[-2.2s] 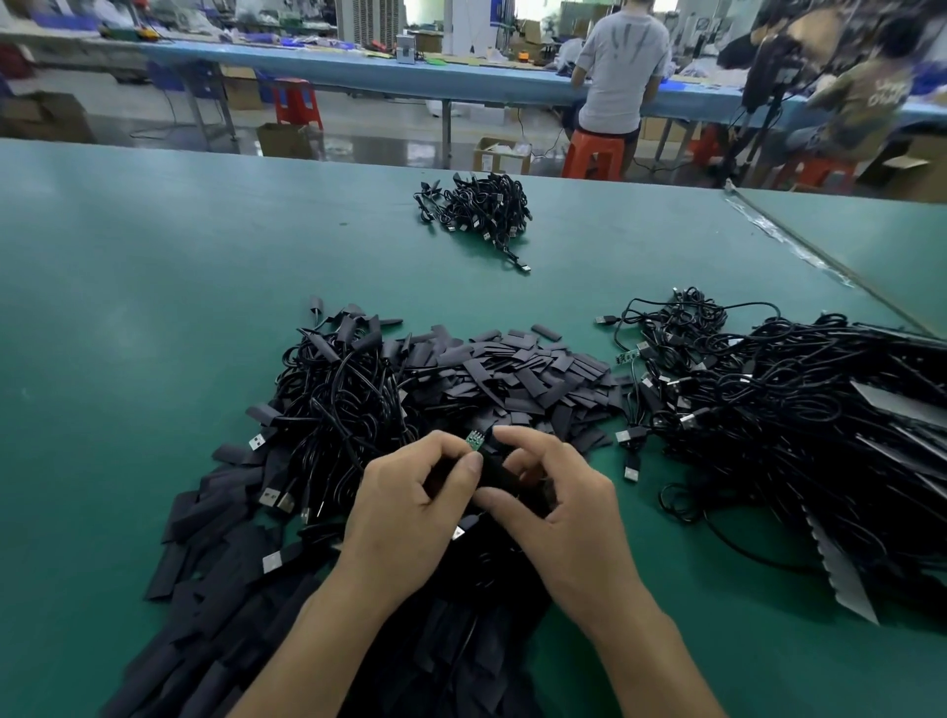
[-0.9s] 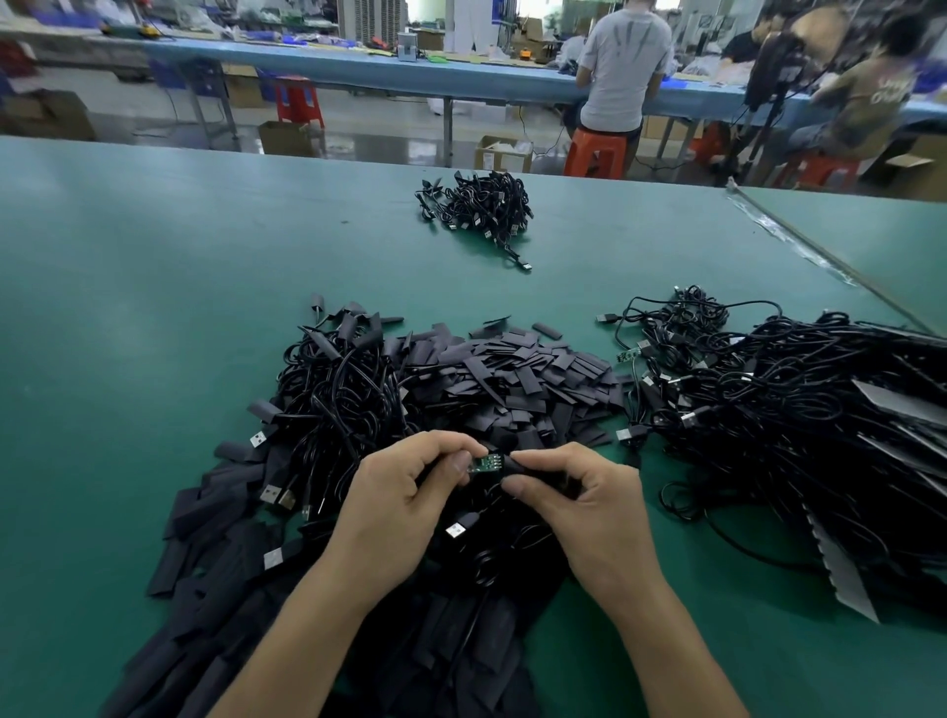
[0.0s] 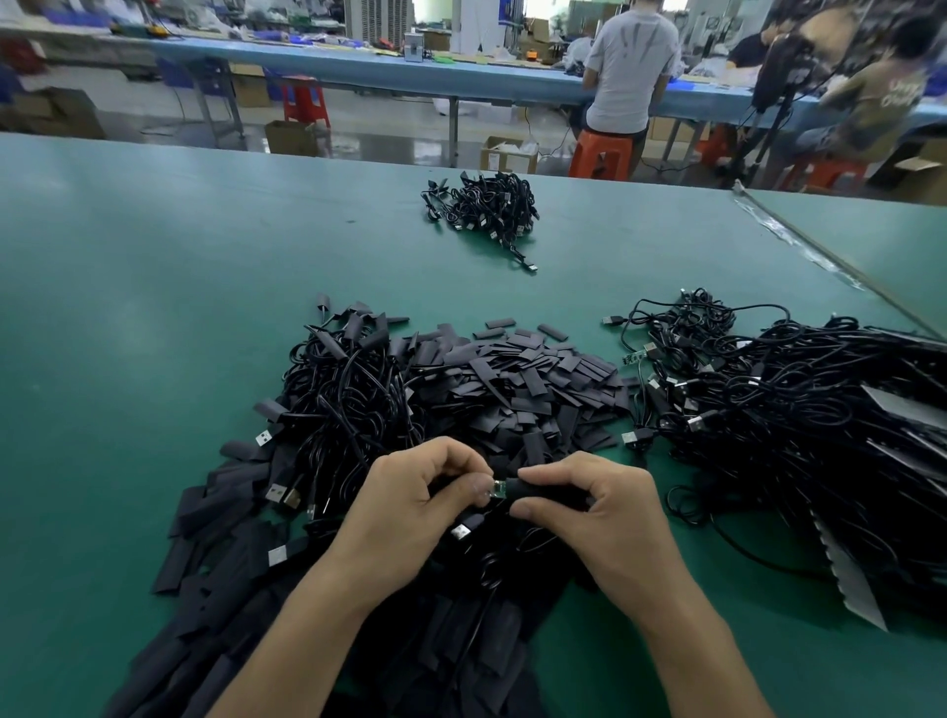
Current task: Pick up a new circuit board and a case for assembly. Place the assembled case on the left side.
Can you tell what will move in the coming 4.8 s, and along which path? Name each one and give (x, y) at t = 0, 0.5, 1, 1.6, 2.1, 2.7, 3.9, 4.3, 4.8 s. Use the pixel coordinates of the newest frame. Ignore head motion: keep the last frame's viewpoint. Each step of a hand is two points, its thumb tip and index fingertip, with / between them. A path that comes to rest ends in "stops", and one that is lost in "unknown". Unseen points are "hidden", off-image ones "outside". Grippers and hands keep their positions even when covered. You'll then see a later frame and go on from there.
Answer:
black USB cable with small green circuit board: (497, 489) (495, 485) (486, 485) (483, 487) (478, 474) (480, 468) (501, 510) (496, 490) (475, 480)
flat black sleeve case: (539, 491) (530, 491) (518, 492) (512, 492) (497, 472) (494, 465) hidden hidden hidden
left hand: (488, 481)/(497, 477) (485, 465)/(476, 483) (469, 470)/(484, 499) (468, 479)/(485, 505) (460, 468)/(473, 500) (462, 463)/(479, 490) (517, 541)/(498, 510) (461, 486)/(467, 501) (448, 495)/(458, 487)
right hand: (508, 510)/(515, 471) (501, 498)/(502, 469) (495, 496)/(496, 467) (494, 496)/(492, 468) (502, 478)/(518, 438) (498, 469)/(510, 463) (606, 469)/(586, 452) (592, 490)/(579, 474) (496, 493)/(500, 422)

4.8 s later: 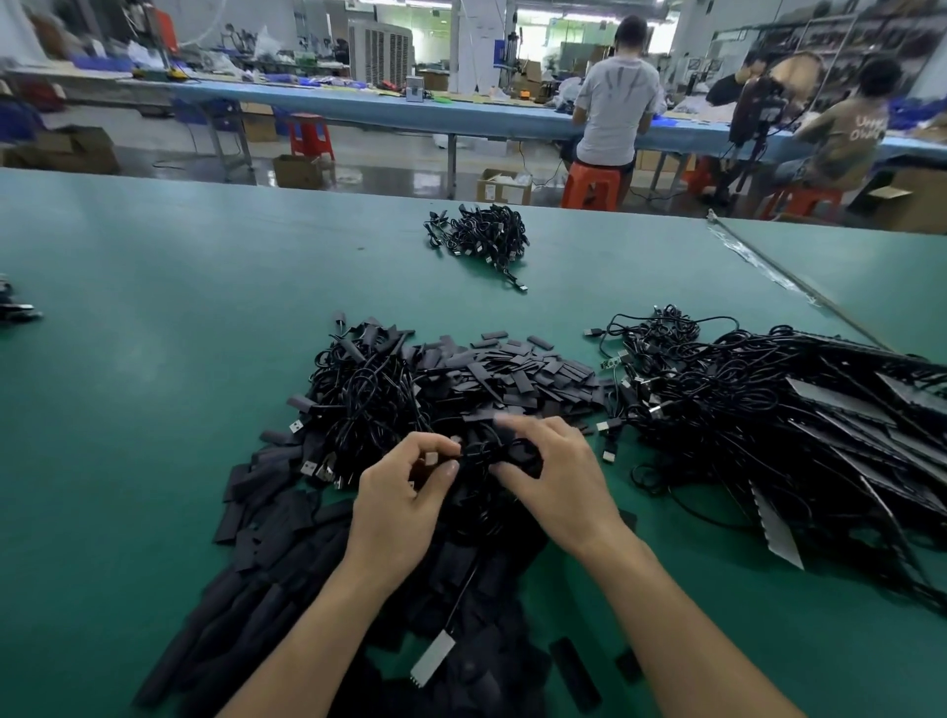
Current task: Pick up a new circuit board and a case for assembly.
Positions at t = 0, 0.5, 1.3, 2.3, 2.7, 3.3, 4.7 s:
black USB cable with small green circuit board: (432, 657) (432, 657) (432, 657) (448, 453) (443, 451) (396, 403) (370, 419)
left hand: (452, 464)/(460, 454) (426, 457)/(431, 451) (393, 451)/(403, 447) (444, 457)/(436, 436) (444, 455)/(439, 432) (409, 434)/(416, 442) (383, 423)/(405, 413)
right hand: (490, 464)/(493, 406) (524, 457)/(544, 444) (570, 485)/(539, 460) (579, 453)/(578, 430) (587, 442)/(584, 414) (519, 516)/(492, 493) (520, 462)/(535, 458)

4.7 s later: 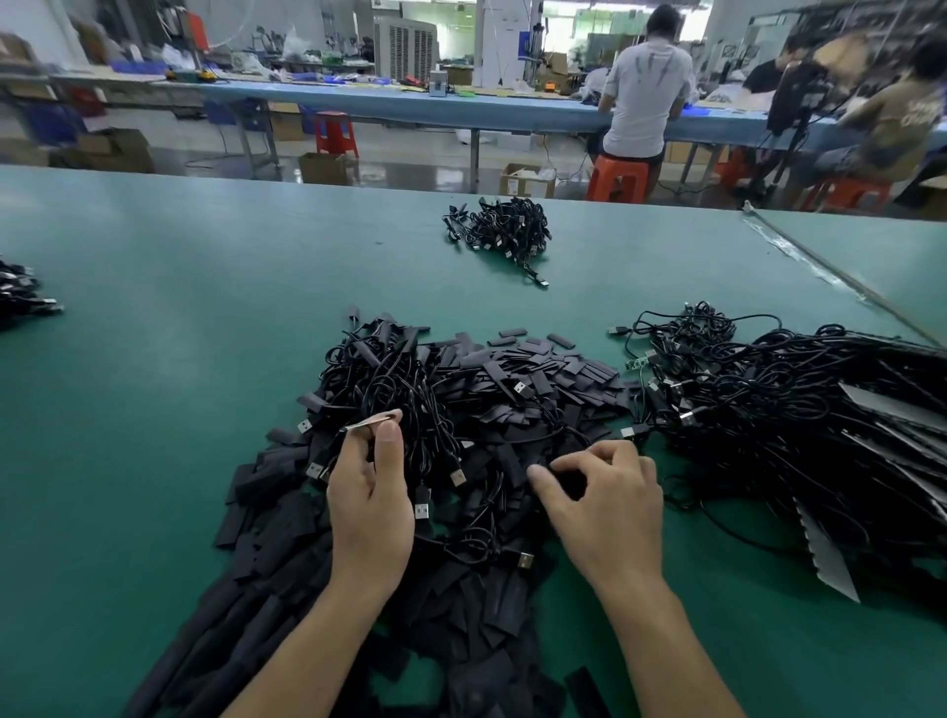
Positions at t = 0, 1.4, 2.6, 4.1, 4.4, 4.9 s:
black USB cable with small green circuit board: (371, 420) (424, 423) (494, 459) (494, 479) (490, 485) (486, 484)
flat black sleeve case: (568, 481) (544, 484) (541, 459) (539, 485) (535, 492) (522, 494)
left hand: (384, 426)/(409, 416) (413, 430)/(421, 486) (468, 459)/(479, 461) (471, 465)/(492, 468) (468, 469)/(487, 474) (464, 464)/(481, 464)
right hand: (535, 469)/(551, 465) (522, 494)/(523, 470) (533, 466)/(541, 442) (514, 500)/(518, 470) (508, 501)/(509, 482) (496, 504)/(500, 484)

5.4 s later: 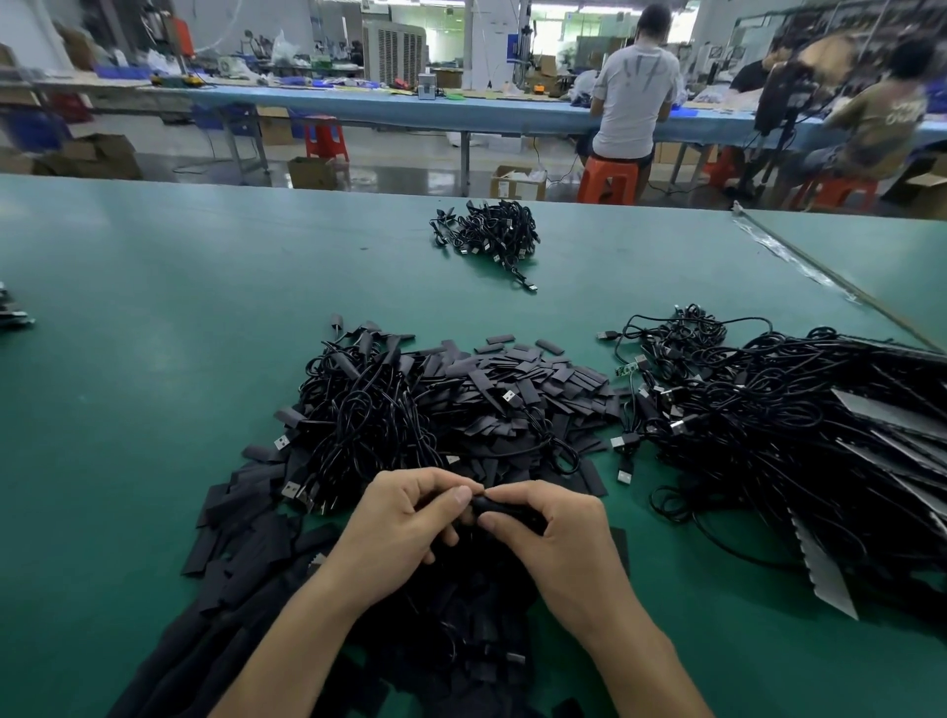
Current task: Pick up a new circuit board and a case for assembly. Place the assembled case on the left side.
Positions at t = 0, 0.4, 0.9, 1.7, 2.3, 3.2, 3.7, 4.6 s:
black USB cable with small green circuit board: (478, 502) (475, 501) (476, 502) (489, 482) (398, 353) hidden hidden hidden
flat black sleeve case: (507, 512) (510, 511) (504, 511) (501, 480) (403, 342) hidden hidden hidden
green circuit board panel with attached black cables: hidden hidden hidden hidden hidden (875, 374) (881, 378) (871, 302)
left hand: (459, 493)/(481, 494) (458, 500)/(457, 467) (463, 504)/(459, 472) (473, 499)/(466, 483) (415, 341)/(404, 368) (439, 490)/(440, 476) stops
right hand: (484, 519)/(480, 491) (486, 516)/(485, 483) (477, 515)/(478, 478) (516, 479)/(525, 470) (509, 485)/(499, 481) (799, 370)/(840, 342) (864, 383)/(850, 371) (816, 263)/(816, 278)

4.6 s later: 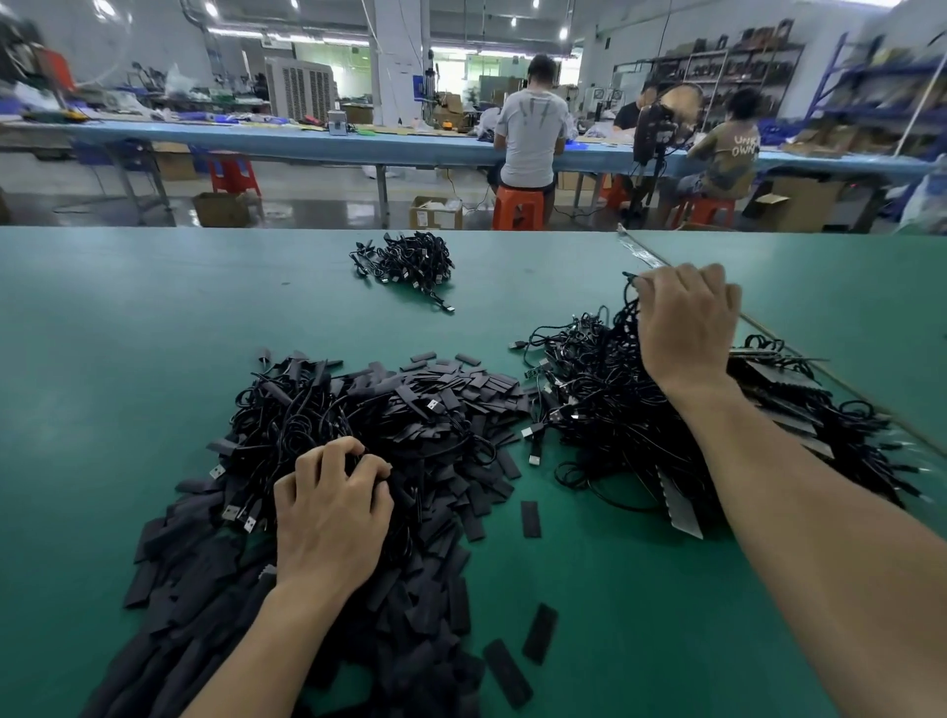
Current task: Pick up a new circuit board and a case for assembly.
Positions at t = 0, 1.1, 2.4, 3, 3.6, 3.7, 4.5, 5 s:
green circuit board panel with attached black cables: (684, 303) (525, 348) (476, 450) (479, 459) (474, 448) (472, 450) (460, 449) (512, 380)
black USB cable with small green circuit board: hidden (471, 325) (432, 458) (430, 459) (403, 444) (401, 443) (401, 446) (319, 349)
left hand: (378, 490)/(379, 478) (379, 492)/(376, 479) (424, 450)/(432, 449) (422, 446)/(435, 448) (402, 450)/(412, 446) (398, 451)/(409, 446) (393, 444)/(404, 440) (332, 350)/(336, 350)
right hand: (644, 278)/(650, 289) (493, 342)/(505, 357) (435, 452)/(438, 453) (422, 457)/(427, 466) (387, 444)/(402, 429) (388, 452)/(404, 438) (396, 459)/(401, 461) (505, 357)/(503, 383)

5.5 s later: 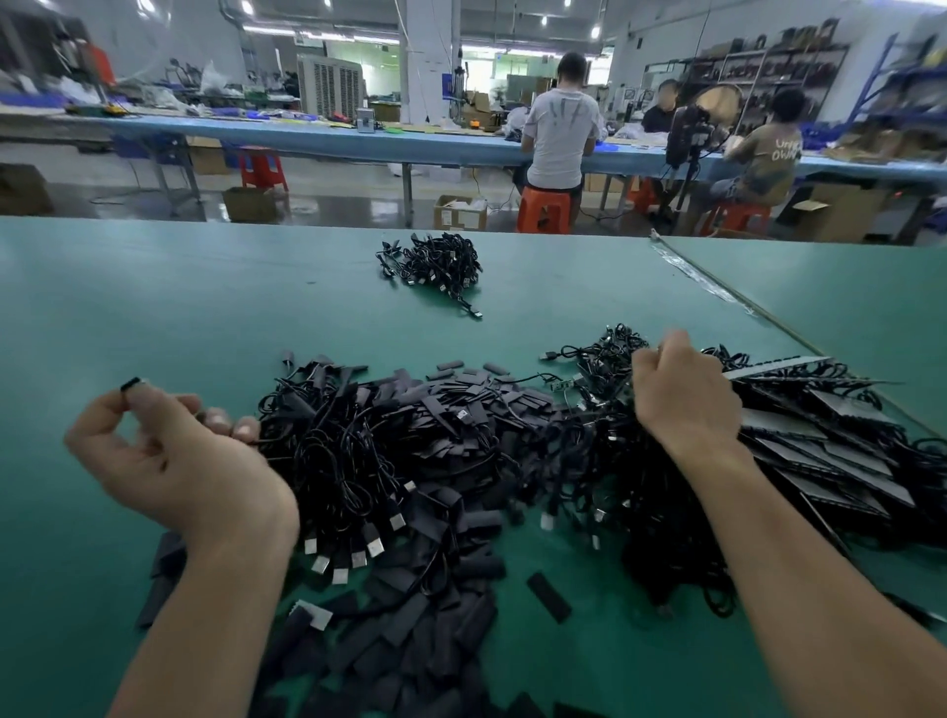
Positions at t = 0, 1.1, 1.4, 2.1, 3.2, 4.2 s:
green circuit board panel with attached black cables: (673, 397) (704, 452) stops
black USB cable with small green circuit board: (132, 388) (430, 462) (417, 457) (426, 457) (441, 483) (433, 491)
flat black sleeve case: hidden hidden (515, 461) (469, 461) (481, 489) (469, 500)
left hand: (145, 393)/(141, 397) (417, 471)/(419, 472) (414, 466)/(422, 452) (424, 468)/(439, 464) (422, 475)/(439, 474) (414, 467)/(440, 488)
right hand: (654, 346)/(660, 363) (513, 447)/(512, 444) (511, 473)/(505, 454) (457, 480)/(459, 458) (453, 497)/(460, 475) (444, 512)/(446, 478)

